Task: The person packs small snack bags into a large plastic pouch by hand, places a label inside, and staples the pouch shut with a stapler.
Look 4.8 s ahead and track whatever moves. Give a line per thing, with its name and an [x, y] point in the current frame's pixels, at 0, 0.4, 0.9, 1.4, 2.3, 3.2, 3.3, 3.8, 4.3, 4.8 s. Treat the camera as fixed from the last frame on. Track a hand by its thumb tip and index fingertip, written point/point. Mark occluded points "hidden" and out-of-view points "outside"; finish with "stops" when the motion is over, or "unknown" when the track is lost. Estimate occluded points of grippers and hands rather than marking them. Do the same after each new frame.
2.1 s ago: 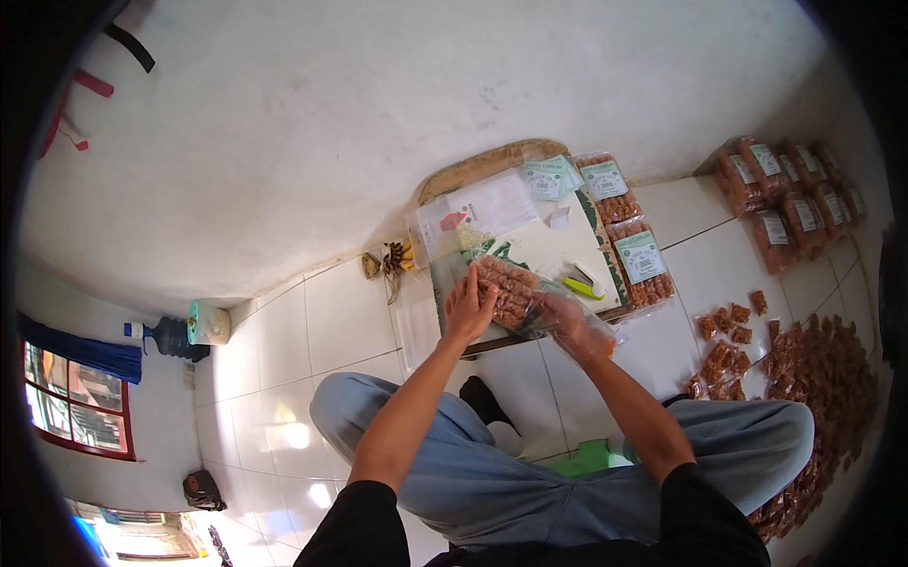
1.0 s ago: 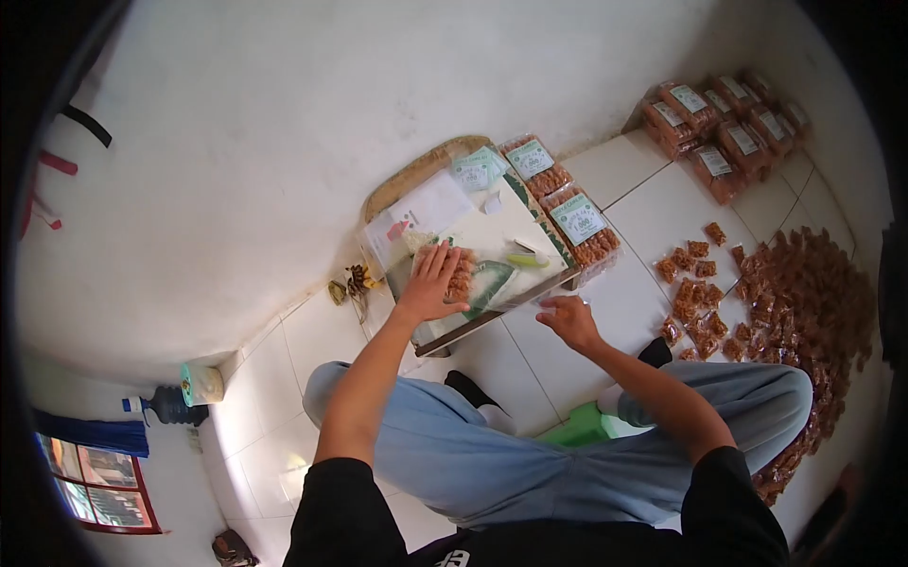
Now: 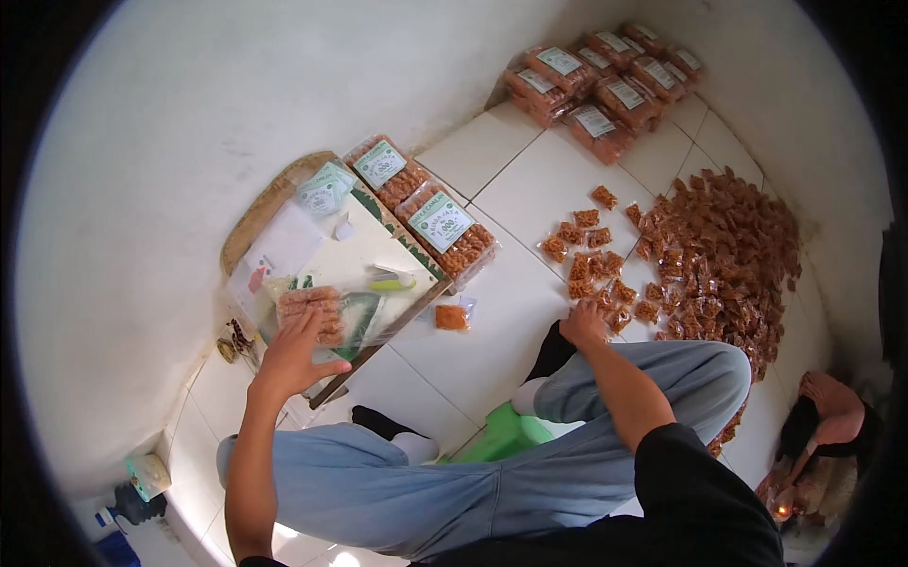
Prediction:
bunch of small snack bags: [596, 308] [596, 307] [586, 285] [572, 286] [527, 272] [346, 370] [347, 377] [358, 389] [348, 347] [342, 364]
left hand: [349, 372]/[319, 308] [340, 353]/[309, 298] [328, 361]/[296, 305] [327, 360]/[295, 304] [320, 366]/[285, 318] [330, 335]/[364, 330] [330, 331]/[373, 330] [315, 328]/[384, 339] [335, 341]/[362, 311] [343, 332]/[360, 313]
right hand: [568, 315]/[580, 306] [573, 330]/[577, 317] [586, 304]/[580, 274] [570, 307]/[568, 282] [516, 285]/[524, 268] [396, 386]/[358, 330] [394, 394]/[353, 337] [404, 399]/[356, 361] [387, 357]/[353, 330] [380, 386]/[340, 320]

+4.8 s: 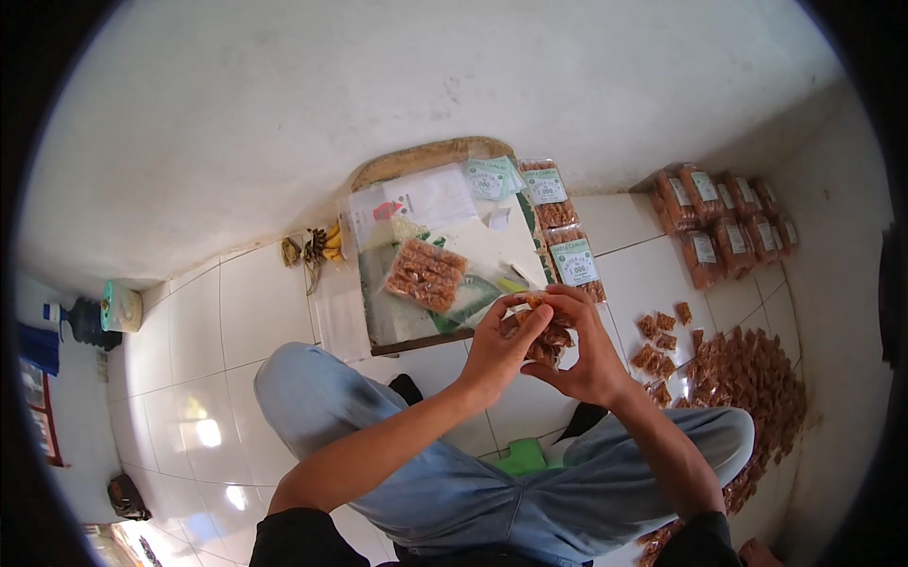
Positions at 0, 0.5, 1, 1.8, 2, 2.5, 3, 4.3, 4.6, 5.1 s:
bunch of small snack bags: [541, 332] [529, 349] [569, 385] [569, 332] [562, 326] [559, 325] [539, 329] [473, 320] [466, 318] [462, 315]
left hand: [542, 307]/[535, 299] [500, 294]/[539, 306] [552, 344]/[569, 362] [546, 344]/[525, 353] [540, 343]/[527, 349] [535, 348]/[529, 354] [529, 352]/[524, 357] [447, 340]/[446, 270] [455, 338]/[445, 266] [466, 336]/[444, 263]
right hand: [528, 367]/[549, 296] [532, 381]/[543, 309] [559, 407]/[572, 361] [559, 353]/[570, 312] [550, 347]/[562, 310] [547, 340]/[568, 306] [537, 341]/[538, 322] [485, 348]/[486, 306] [481, 343]/[477, 300] [473, 339]/[468, 296]

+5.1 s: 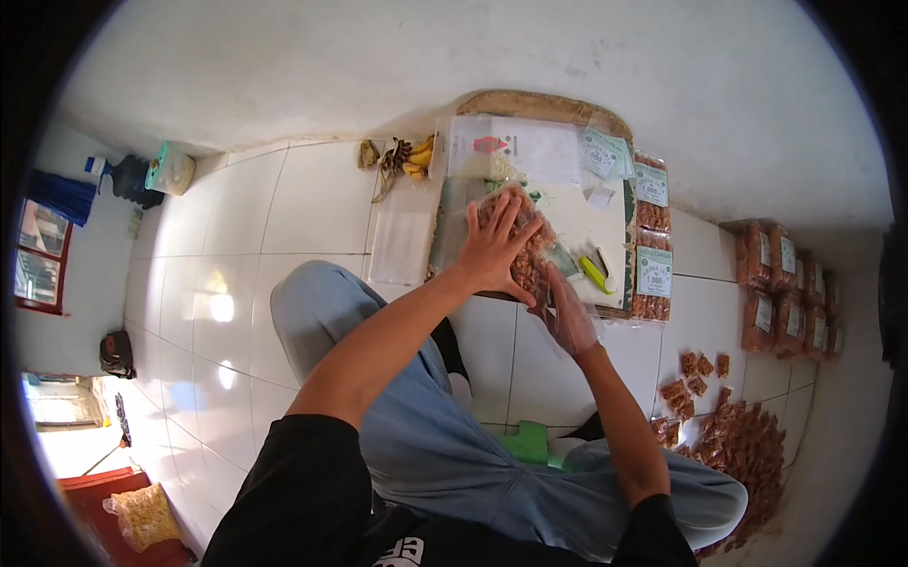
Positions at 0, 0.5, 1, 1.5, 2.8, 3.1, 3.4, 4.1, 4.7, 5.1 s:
left hand: [531, 302]/[537, 220] [534, 305]/[538, 219] [513, 292]/[524, 209] [523, 294]/[528, 208] unknown
right hand: [535, 307]/[550, 262] [538, 292]/[553, 257] [540, 306]/[556, 258] [540, 297]/[554, 263] [546, 300]/[547, 264] [547, 297]/[550, 265] [553, 290]/[557, 262] [546, 296]/[547, 269] [569, 344]/[565, 326] [679, 386]/[686, 388]

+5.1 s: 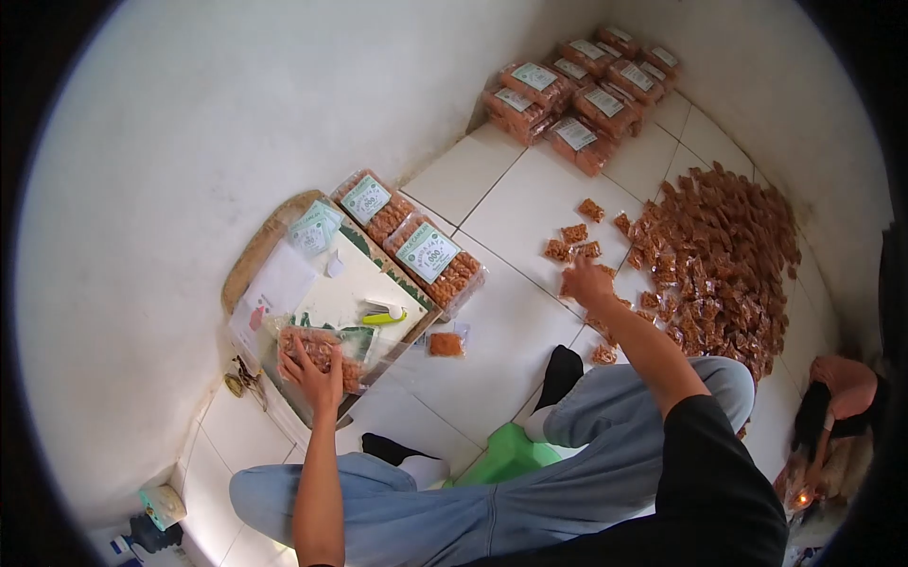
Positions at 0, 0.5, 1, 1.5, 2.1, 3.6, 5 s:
large clear plastic pouch: [329, 360] [330, 359] [325, 360] [326, 356] [318, 363] [310, 376] [323, 370]
bunch of small snack bags: [590, 279] [578, 277] [555, 253] [548, 257] [517, 301] [414, 426] [444, 383]
left hand: [339, 350]/[294, 337] [338, 351]/[294, 339] [339, 352]/[295, 339] [338, 351]/[294, 338] [339, 348]/[293, 338] [409, 380]/[428, 381] [407, 380]/[402, 390]
right hand: [559, 282]/[571, 273] [557, 289]/[564, 277] [548, 266]/[545, 250] [533, 256]/[549, 239] [511, 314]/[517, 281] [445, 420]/[422, 388] [456, 375]/[459, 365]

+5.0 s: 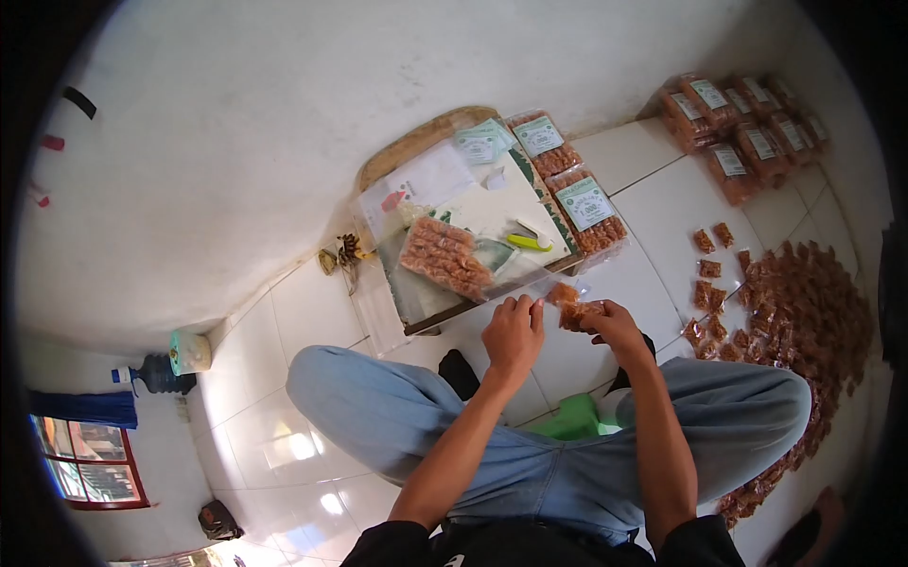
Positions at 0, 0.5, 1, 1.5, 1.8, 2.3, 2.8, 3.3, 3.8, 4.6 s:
bunch of small snack bags: [579, 316] [553, 296] [521, 273] [513, 270] [520, 268] [510, 267] [511, 261] [515, 263] [490, 258] [487, 268]
left hand: [540, 303]/[529, 311] [540, 303]/[529, 311] [538, 301]/[527, 301] [478, 253]/[474, 250] [481, 257]/[477, 254] [480, 258]/[475, 258] [505, 274]/[482, 233] [517, 273]/[510, 236] [462, 241]/[442, 222] [484, 256]/[444, 222]
right hand: [582, 318]/[583, 313] [545, 307]/[550, 294] [523, 287]/[536, 263] [513, 288]/[525, 260] [519, 277]/[530, 254] [519, 285]/[523, 258] [515, 276]/[519, 251] [520, 271]/[517, 250] [512, 264]/[513, 258] [504, 266]/[503, 257]

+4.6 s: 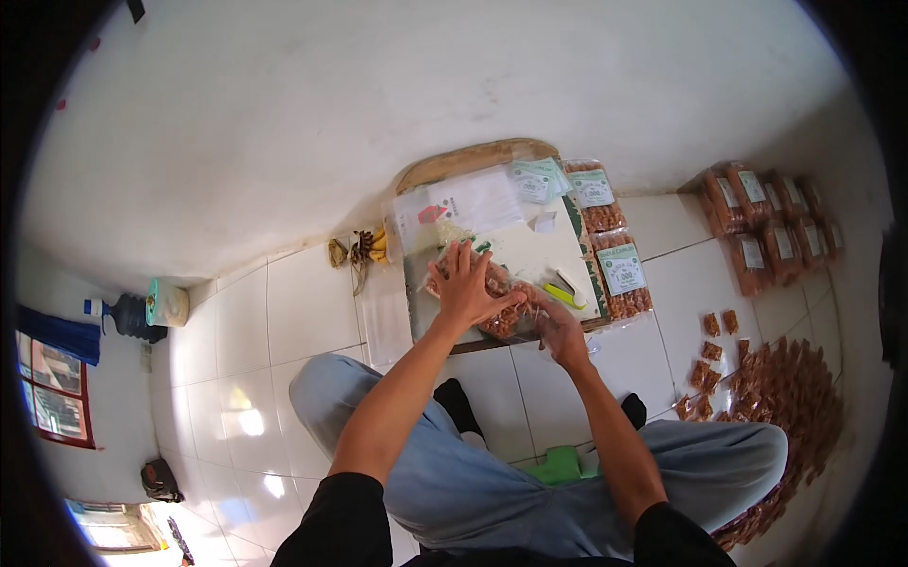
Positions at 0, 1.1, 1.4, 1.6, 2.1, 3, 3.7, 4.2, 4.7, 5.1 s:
bunch of small snack bags: [518, 312] [519, 304] [518, 299] [516, 306] [515, 305] [506, 314] [510, 309] [507, 310] [504, 319] [500, 315]
left hand: [521, 301]/[486, 254] [526, 317]/[508, 263] [529, 321]/[516, 270] [522, 315]/[509, 270] [516, 316]/[498, 268] [529, 283]/[523, 284] [492, 273]/[475, 255] [463, 272]/[442, 252] [485, 348]/[483, 290] [489, 346]/[488, 288]
right hand: [536, 315]/[535, 304] [533, 307]/[535, 305] [529, 306]/[533, 303] [538, 307]/[541, 306] [536, 302]/[539, 304] [527, 310]/[525, 301] [533, 308]/[531, 304] [526, 331]/[524, 327] [518, 340]/[515, 337] [509, 338]/[510, 338]

